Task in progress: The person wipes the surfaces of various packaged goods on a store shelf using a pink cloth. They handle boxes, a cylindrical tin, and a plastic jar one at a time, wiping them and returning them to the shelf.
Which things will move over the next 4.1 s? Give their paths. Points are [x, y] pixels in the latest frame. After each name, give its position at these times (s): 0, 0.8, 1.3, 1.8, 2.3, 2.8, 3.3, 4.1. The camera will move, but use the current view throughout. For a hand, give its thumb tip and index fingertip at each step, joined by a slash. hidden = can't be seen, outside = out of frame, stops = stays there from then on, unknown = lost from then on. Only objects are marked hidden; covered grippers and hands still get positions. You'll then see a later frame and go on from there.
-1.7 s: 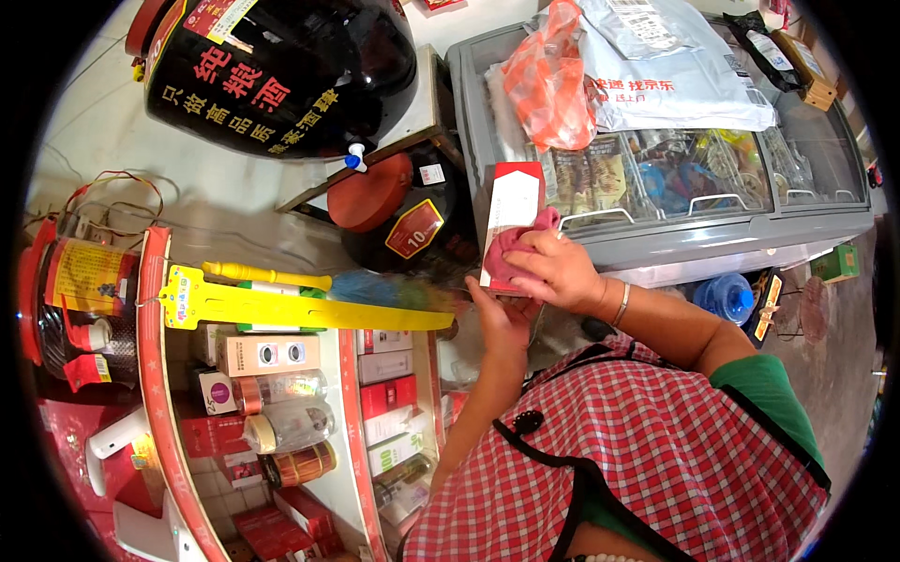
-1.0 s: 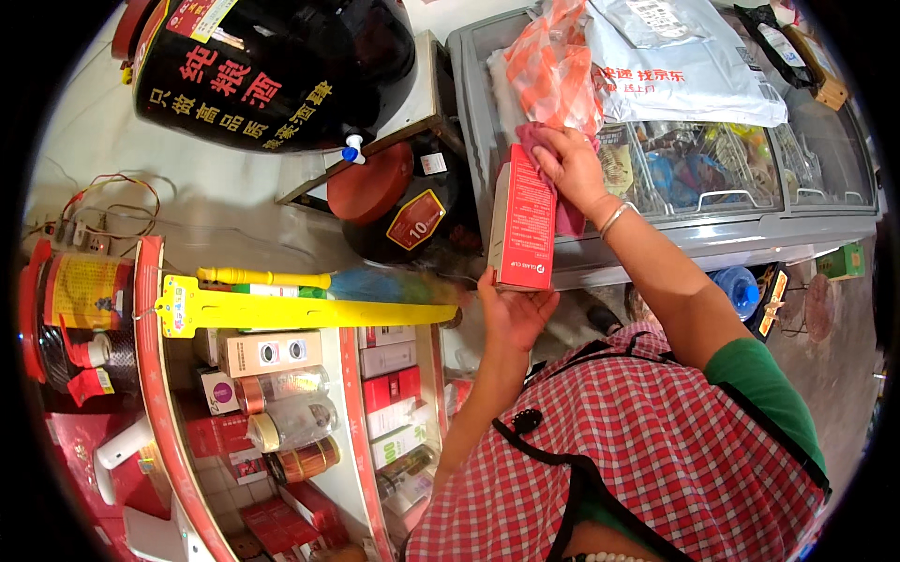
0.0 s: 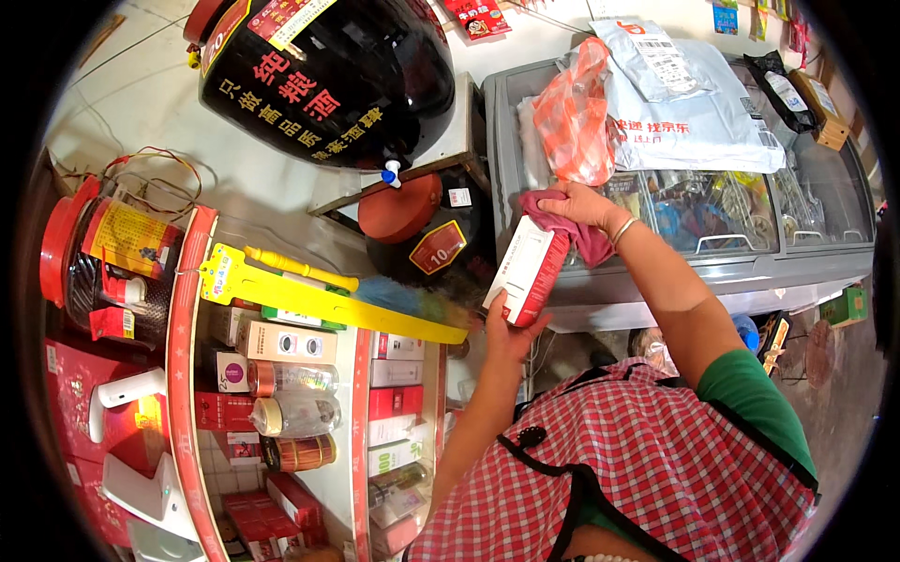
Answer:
red and white carton: [530, 267] [564, 205] [546, 217] [547, 221] [552, 221] [522, 272] [450, 413] outside
pink cloth: [570, 225] [603, 181] [592, 223] [578, 227] [635, 278] [598, 303] [513, 372] [366, 497]
left hand: [501, 291]/[512, 284] [575, 232]/[527, 169] [567, 236]/[500, 180] [570, 234]/[505, 182] [564, 246]/[517, 201] [523, 327]/[450, 272] [451, 477]/[406, 452] outside
right hand: [541, 204]/[544, 200] [598, 167]/[602, 136] [548, 192]/[550, 177] [547, 205]/[550, 198] [619, 254]/[612, 254] [593, 227]/[557, 249] [470, 350]/[457, 357] [327, 499]/[325, 495]

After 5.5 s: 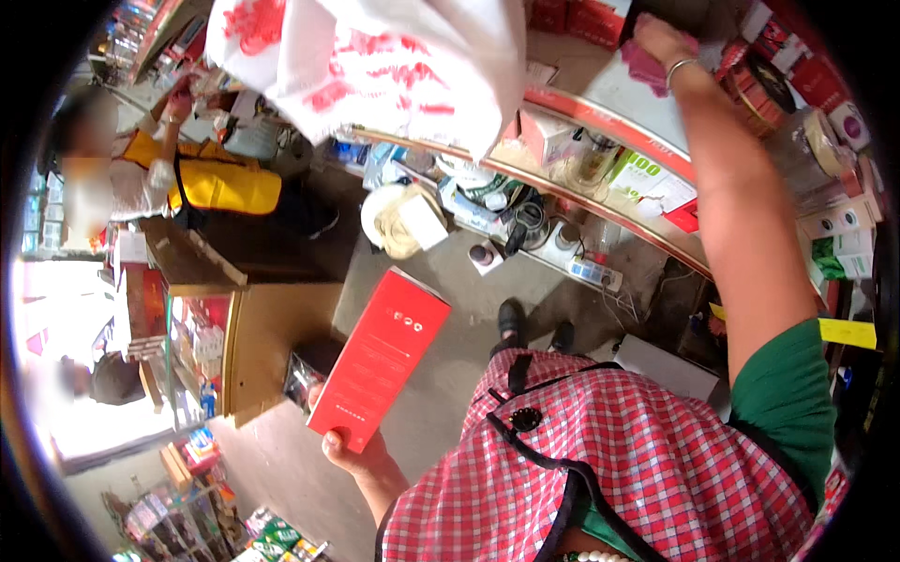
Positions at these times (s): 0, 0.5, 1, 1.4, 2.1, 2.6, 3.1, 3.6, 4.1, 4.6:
red and white carton: [380, 360] [359, 288] [352, 266] [370, 271] [385, 283] [391, 279] [405, 279] stops
pink cloth: [648, 63] [653, 88] [655, 88] hidden hidden hidden hidden hidden hidden hidden
left hand: [320, 430]/[318, 381] [288, 345]/[293, 293] [281, 311]/[293, 266] [300, 328]/[311, 288] [318, 336]/[325, 301] [323, 329]/[329, 294] [334, 322]/[339, 291] stops
right hand: [652, 28]/[652, 27] [629, 67]/[654, 50] [645, 55]/[659, 50] outside outside unknown

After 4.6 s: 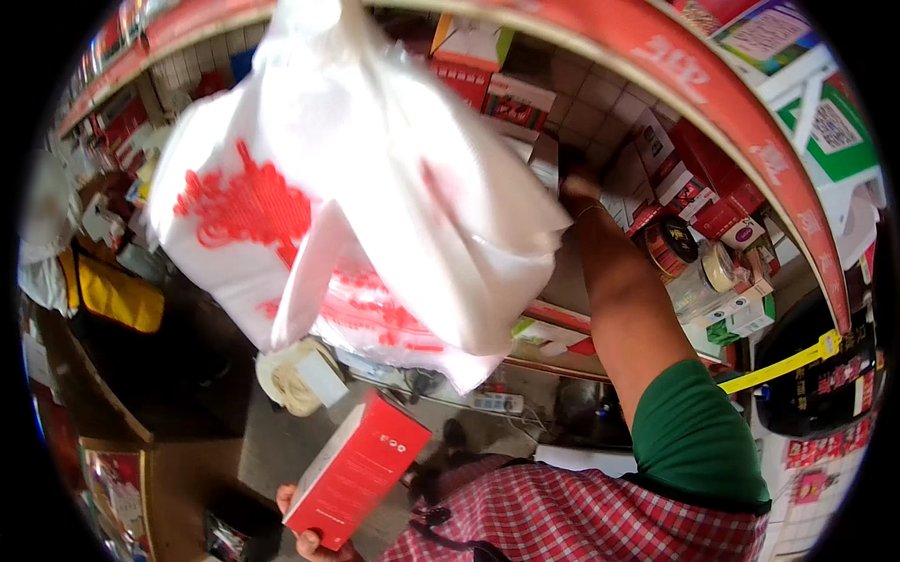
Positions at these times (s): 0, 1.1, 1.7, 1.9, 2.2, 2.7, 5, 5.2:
red and white carton: [357, 469] [349, 470] [366, 459] [379, 457] [385, 454] [392, 456] [409, 469] [410, 468]
pink cloth: hidden hidden [543, 238] [532, 255] [549, 269] [545, 228] hidden hidden
left hand: [310, 533]/[292, 489] [294, 526]/[281, 479] [295, 512]/[293, 459] [301, 509]/[303, 454] [299, 506]/[302, 447] [308, 509]/[308, 450] [324, 488]/[331, 444] [330, 494]/[331, 449]
right hand: [549, 157]/[555, 143] [547, 171]/[549, 159] [548, 255]/[539, 238] [545, 270]/[530, 251] [554, 269]/[536, 250] [543, 239]/[546, 214] [585, 265]/[574, 246] [562, 286]/[563, 273]

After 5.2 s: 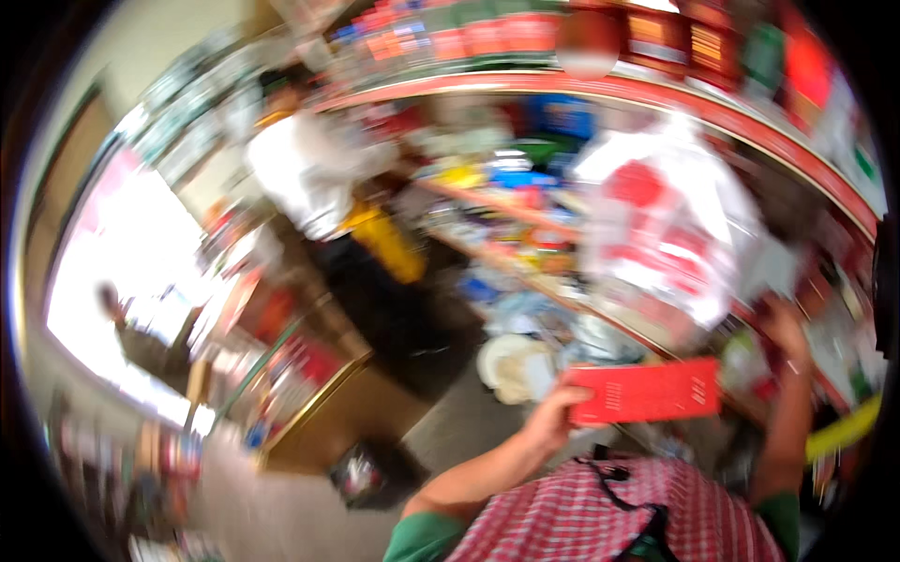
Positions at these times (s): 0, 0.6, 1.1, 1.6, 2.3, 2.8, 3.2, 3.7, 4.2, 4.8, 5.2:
red and white carton: [643, 392] [690, 392] [696, 386] [685, 385] [677, 387] [697, 384] [720, 358] [768, 299] [783, 256] [780, 254] [788, 240]
pink cloth: hidden [759, 317] [778, 345] [767, 269] [762, 264] [758, 290] [766, 315] [786, 353] stops
left hand: [581, 393]/[590, 370] [630, 382]/[637, 366] [635, 376]/[643, 358] [618, 392]/[625, 364] [614, 398]/[617, 377] [626, 384]/[639, 361] [648, 352]/[666, 342] [730, 309]/[721, 298] [772, 266]/[745, 245] [775, 279]/[756, 243] [791, 271]/[777, 227]
right hand: [760, 313]/[761, 303] [764, 320]/[760, 296] [782, 332]/[781, 314] [773, 254]/[776, 239] [757, 237]/[758, 241] [753, 279]/[753, 263] [762, 310]/[753, 296] [789, 348]/[789, 324] stops

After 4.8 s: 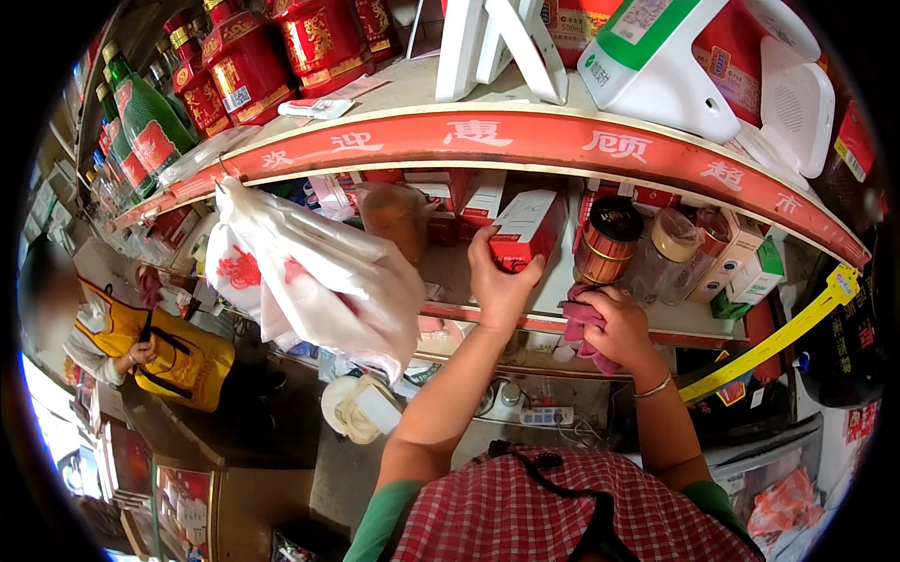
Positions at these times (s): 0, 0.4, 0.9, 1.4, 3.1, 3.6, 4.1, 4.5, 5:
red and white carton: [529, 229] [552, 197] [564, 199] [559, 220] stops
left hand: [536, 258]/[493, 228] [570, 229]/[533, 189] [569, 241]/[546, 196] [516, 292]/[518, 266] [500, 337]/[497, 328] [395, 432]/[401, 422] [351, 471]/[335, 467] [504, 364]/[501, 336] [430, 257]/[429, 239]

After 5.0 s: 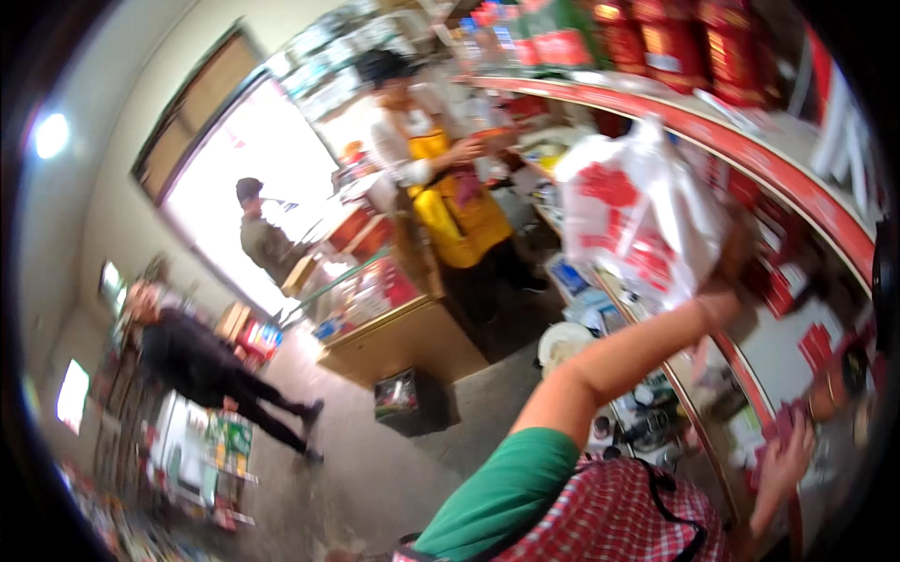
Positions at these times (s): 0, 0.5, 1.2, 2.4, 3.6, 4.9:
pink cloth: [778, 436] [773, 421] [697, 430] [689, 444] [566, 407] [545, 399]
small 502 glue box: hidden hidden hidden [687, 397] [527, 409] [516, 387]
left hand: [729, 287]/[736, 273] [740, 312]/[748, 300] [719, 369]/[735, 364] [657, 434]/[676, 396] [543, 418]/[536, 380] [528, 402]/[535, 371]
right hand: [784, 444]/[800, 411] [774, 418]/[790, 394] [712, 416]/[713, 394] [686, 402]/[684, 383] [566, 435]/[559, 389] [547, 420]/[538, 368]

